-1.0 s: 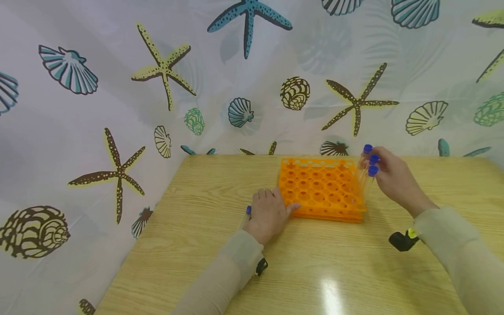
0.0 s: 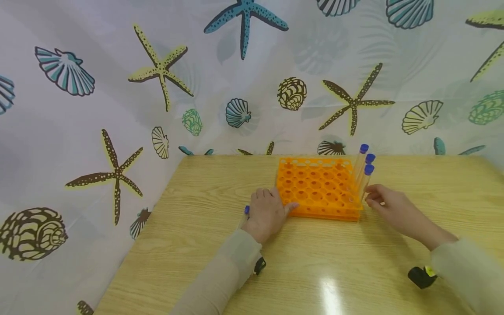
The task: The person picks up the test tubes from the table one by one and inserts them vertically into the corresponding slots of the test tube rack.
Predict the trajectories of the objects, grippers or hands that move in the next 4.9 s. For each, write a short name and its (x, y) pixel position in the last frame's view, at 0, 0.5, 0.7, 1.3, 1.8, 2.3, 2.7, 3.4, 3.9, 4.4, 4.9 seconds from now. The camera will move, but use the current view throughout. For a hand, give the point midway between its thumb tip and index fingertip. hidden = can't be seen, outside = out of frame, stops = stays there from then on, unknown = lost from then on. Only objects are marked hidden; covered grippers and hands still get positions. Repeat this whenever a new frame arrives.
clear test tube with blue cap: (244, 219) (244, 219) (244, 219) (244, 219) (244, 219) (244, 219) (244, 219) (244, 219) (245, 240) (239, 238) (245, 219)
left hand: (284, 204) (284, 204) (284, 204) (284, 204) (285, 203) (278, 195) (263, 185) (246, 210) (247, 211) (246, 209) (251, 190)
right hand: (360, 193) (354, 205) stops

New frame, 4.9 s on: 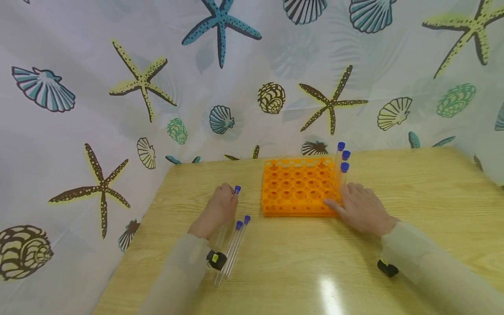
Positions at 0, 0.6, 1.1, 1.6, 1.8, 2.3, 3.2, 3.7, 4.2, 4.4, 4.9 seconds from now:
clear test tube with blue cap: (227, 220) (259, 195) (286, 179) (315, 176) (319, 176) (322, 182) (324, 188) stops
left hand: (238, 193) (264, 170) (288, 159) (314, 156) (317, 158) (321, 165) (322, 170) (299, 170) (264, 183) (255, 192) (240, 214)

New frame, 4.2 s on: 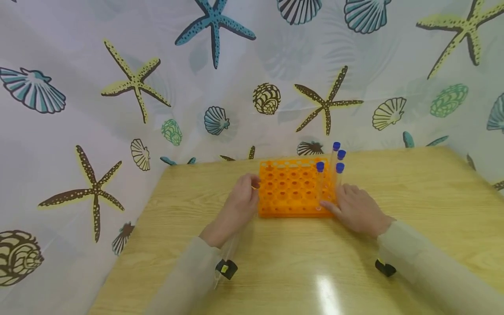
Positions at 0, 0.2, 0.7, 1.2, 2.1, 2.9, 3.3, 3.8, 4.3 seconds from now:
clear test tube with blue cap: (233, 231) (233, 231) (233, 231) (225, 253) (224, 250) (234, 225) (252, 210) (275, 194) (290, 181)
left hand: (259, 184) (250, 193) (236, 216) (235, 230) (234, 224) (241, 199) (257, 186) (273, 168) (287, 160)

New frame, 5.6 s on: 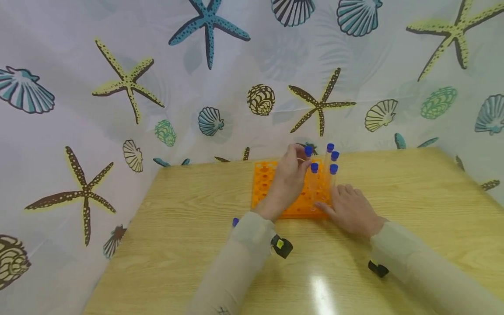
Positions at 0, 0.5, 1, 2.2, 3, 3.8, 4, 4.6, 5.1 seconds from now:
clear test tube with blue cap: (234, 226) (234, 226) (234, 226) (234, 226) (234, 226) (224, 251) (226, 251) (228, 249) (230, 233)
left hand: (307, 156) (307, 163) (310, 163) (284, 171) (249, 192) (232, 230) (234, 232) (236, 233) (236, 216)

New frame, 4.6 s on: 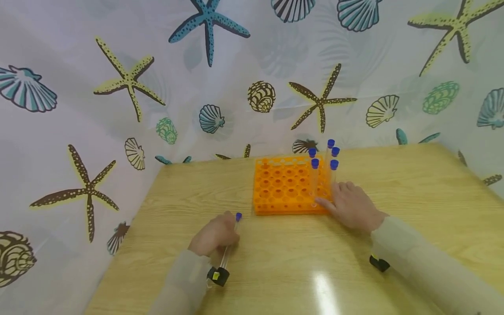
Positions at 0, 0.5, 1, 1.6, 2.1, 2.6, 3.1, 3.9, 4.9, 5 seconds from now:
clear test tube with blue cap: (228, 245) (231, 228) (239, 198) (253, 180) (265, 169) (288, 162) (303, 155) (307, 161) (310, 163) (310, 163)
left hand: (237, 230) (237, 213) (242, 181) (254, 167) (267, 157) (287, 152) (299, 148) (307, 152) (309, 157) (309, 157)

